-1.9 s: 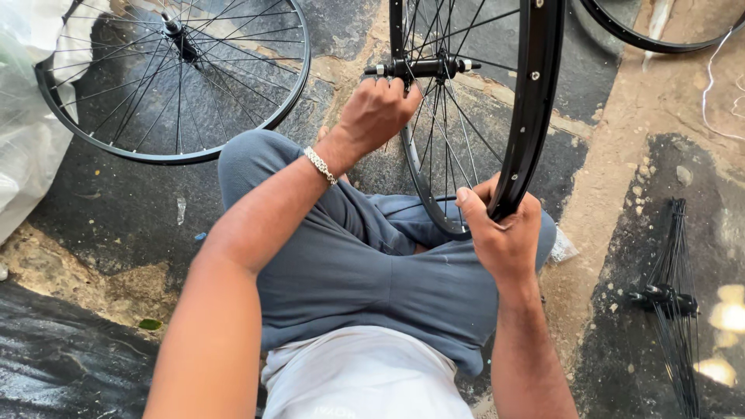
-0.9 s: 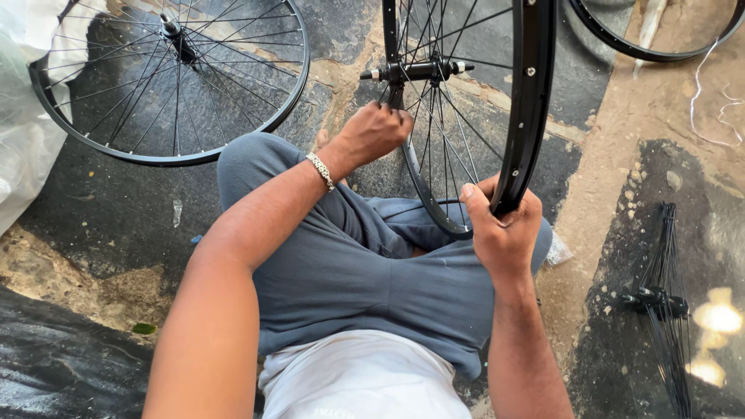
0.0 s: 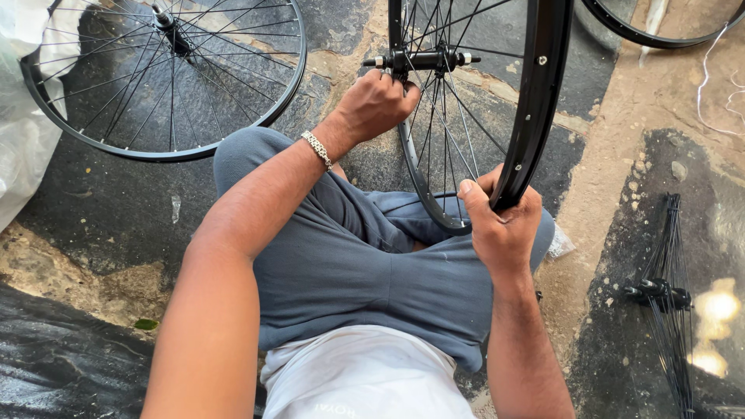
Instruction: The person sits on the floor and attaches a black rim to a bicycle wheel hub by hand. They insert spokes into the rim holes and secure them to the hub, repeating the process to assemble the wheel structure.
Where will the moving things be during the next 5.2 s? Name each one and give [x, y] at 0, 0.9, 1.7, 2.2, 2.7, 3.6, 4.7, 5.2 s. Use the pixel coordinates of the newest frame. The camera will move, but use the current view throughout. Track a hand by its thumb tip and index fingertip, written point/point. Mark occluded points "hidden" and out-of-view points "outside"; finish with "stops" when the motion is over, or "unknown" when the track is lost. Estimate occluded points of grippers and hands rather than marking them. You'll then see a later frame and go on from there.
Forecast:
black spoked bicycle wheel: [460, 64] [447, 65] [437, 83] [436, 80] [435, 75] [440, 69] [453, 64] [456, 63]
silver spoke nipple: hidden hidden hidden [515, 229] [513, 197] hidden hidden hidden
left hand: [413, 84]/[397, 93] [460, 136]/[477, 121] [472, 159]/[490, 170] [468, 161]/[485, 163] [468, 158]/[487, 163] [491, 160]/[512, 157] [521, 145]/[547, 151] [531, 139]/[554, 158]
right hand: [467, 185]/[472, 204] [460, 188]/[468, 206] [515, 234]/[497, 213] [524, 232]/[519, 227] [518, 202]/[527, 189] [505, 178]/[514, 165] [530, 176]/[545, 165] [532, 176]/[547, 167]

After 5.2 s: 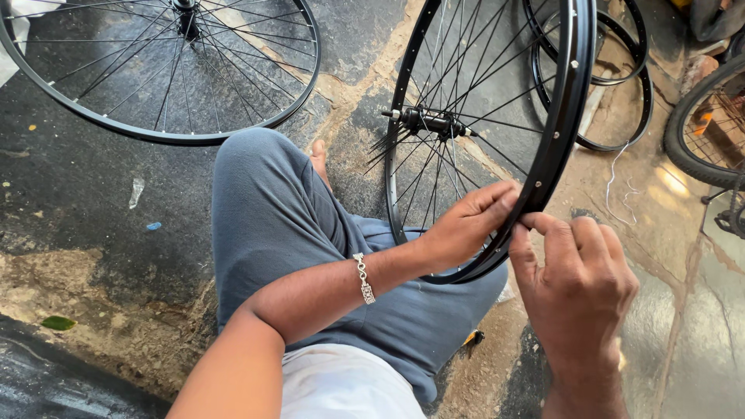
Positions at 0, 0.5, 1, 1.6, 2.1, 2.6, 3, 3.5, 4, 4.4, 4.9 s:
black spoked bicycle wheel: [468, 123] [468, 126] [469, 128] [473, 129] [472, 130] [467, 125] [468, 136] [471, 131] [474, 130] [466, 137] [452, 136]
silver spoke nipple: hidden hidden hidden hidden hidden hidden hidden hidden [507, 255] [526, 228] [500, 267]
left hand: [516, 200]/[529, 218] [517, 200]/[528, 220] [518, 205]/[530, 220] [515, 217]/[531, 217] [512, 215]/[524, 220] [506, 205]/[510, 225] [496, 207]/[506, 224] [480, 241]/[480, 207] [467, 240]/[470, 233] [478, 229]/[479, 238] [476, 229]/[481, 241]
right hand: [518, 230]/[533, 225] [519, 232]/[533, 229] [523, 232]/[538, 231] [529, 229]/[540, 225] [524, 231]/[539, 229] [413, 361]/[409, 357] [393, 366]/[385, 357] [497, 281]/[495, 270] [516, 259]/[515, 252] [538, 242]/[535, 230] [501, 270]/[510, 265]

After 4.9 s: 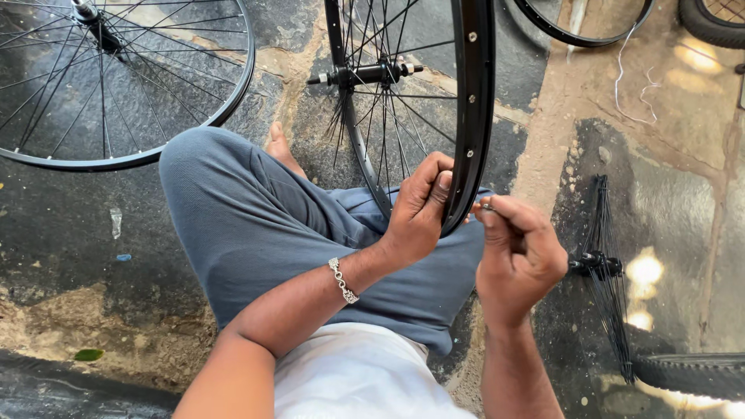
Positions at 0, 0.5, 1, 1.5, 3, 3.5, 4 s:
black spoked bicycle wheel: [402, 77] [402, 76] [406, 69] [416, 67] [421, 60] [424, 61] [421, 56]
silver spoke nipple: [484, 206] [459, 197] hidden hidden hidden hidden hidden
left hand: [451, 172]/[462, 183] [451, 173]/[464, 182] [462, 162]/[473, 173] [473, 178]/[490, 171] [483, 154]/[486, 171] [486, 137]/[496, 144] [493, 135]/[502, 145]
right hand: [486, 209]/[495, 201] [460, 206]/[473, 194] [472, 193]/[481, 178] [487, 190]/[495, 185] [488, 183]/[492, 179] [501, 160]/[516, 163] [505, 155]/[522, 159]

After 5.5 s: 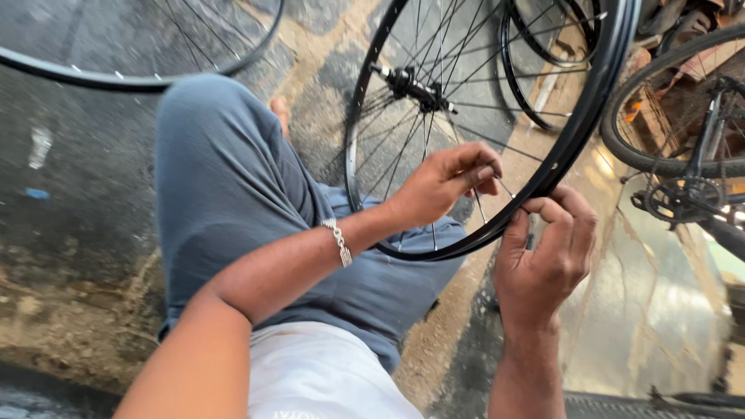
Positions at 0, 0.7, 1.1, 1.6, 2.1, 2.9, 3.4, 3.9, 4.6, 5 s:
black spoked bicycle wheel: [466, 98] [465, 93] [474, 89] [463, 89] [460, 91] [439, 108] [439, 113] [451, 96] [449, 67] [453, 104]
silver spoke nipple: [513, 197] [534, 212] [555, 219] hidden hidden hidden hidden hidden hidden hidden
left hand: [492, 170]/[498, 176] [508, 188]/[514, 193] [527, 191]/[535, 195] [541, 214]/[550, 209] [529, 209]/[522, 220] [472, 204]/[484, 198] [469, 189]/[478, 190] [509, 161]/[513, 159] [533, 77]/[525, 84] [503, 175]/[501, 165]
right hand: [520, 204]/[531, 211] [539, 213]/[557, 224] [563, 217]/[579, 235] [538, 237]/[565, 228] [502, 261]/[501, 232] [457, 251]/[448, 229] [457, 236]/[446, 217] [499, 208]/[482, 187] [536, 140]/[510, 127] [511, 200]/[529, 179]

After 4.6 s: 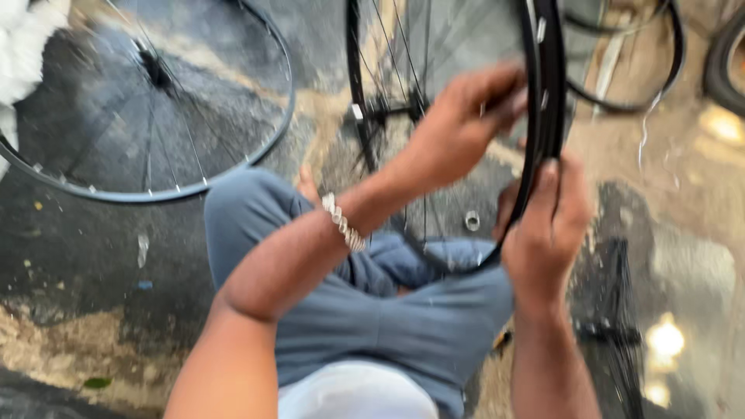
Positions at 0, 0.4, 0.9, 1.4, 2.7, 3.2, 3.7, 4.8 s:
black spoked bicycle wheel: [440, 111] [450, 148] [451, 152] [454, 150] [459, 137] [468, 141] [467, 146] [448, 148]
left hand: [538, 98]/[532, 105] [525, 212]/[521, 201] [529, 230]/[530, 222] [536, 233]/[541, 226] [555, 237]/[561, 229] [560, 243]/[567, 222] [403, 193]/[386, 204] [380, 160]/[391, 149]
right hand: [556, 166]/[527, 155] [539, 241]/[559, 211] [537, 244]/[551, 239] [551, 236]/[567, 237] [591, 266]/[596, 265] [511, 286]/[574, 258] [442, 294]/[465, 284] [421, 294]/[426, 300]

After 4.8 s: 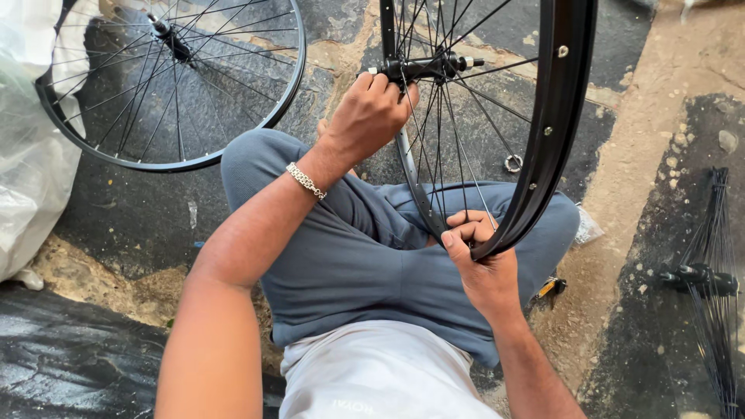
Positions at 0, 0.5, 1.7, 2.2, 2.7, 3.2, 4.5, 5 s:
black spoked bicycle wheel: [468, 72] [475, 73] [462, 45] [419, 81] [386, 77] [390, 79] [453, 66] [416, 67]
left hand: [396, 99]/[407, 86] [407, 92]/[407, 89] [422, 142]/[429, 131] [422, 158]/[432, 144] [338, 165]/[352, 185] [333, 183]/[347, 207] [473, 173]/[495, 157] [412, 183]/[431, 189]
right hand: [444, 237]/[451, 244] [450, 237]/[452, 242] [443, 192]/[451, 201] [412, 226]/[427, 221] [563, 215]/[573, 209] [548, 211]/[555, 203] [593, 203]/[586, 201] [561, 237]/[567, 235]

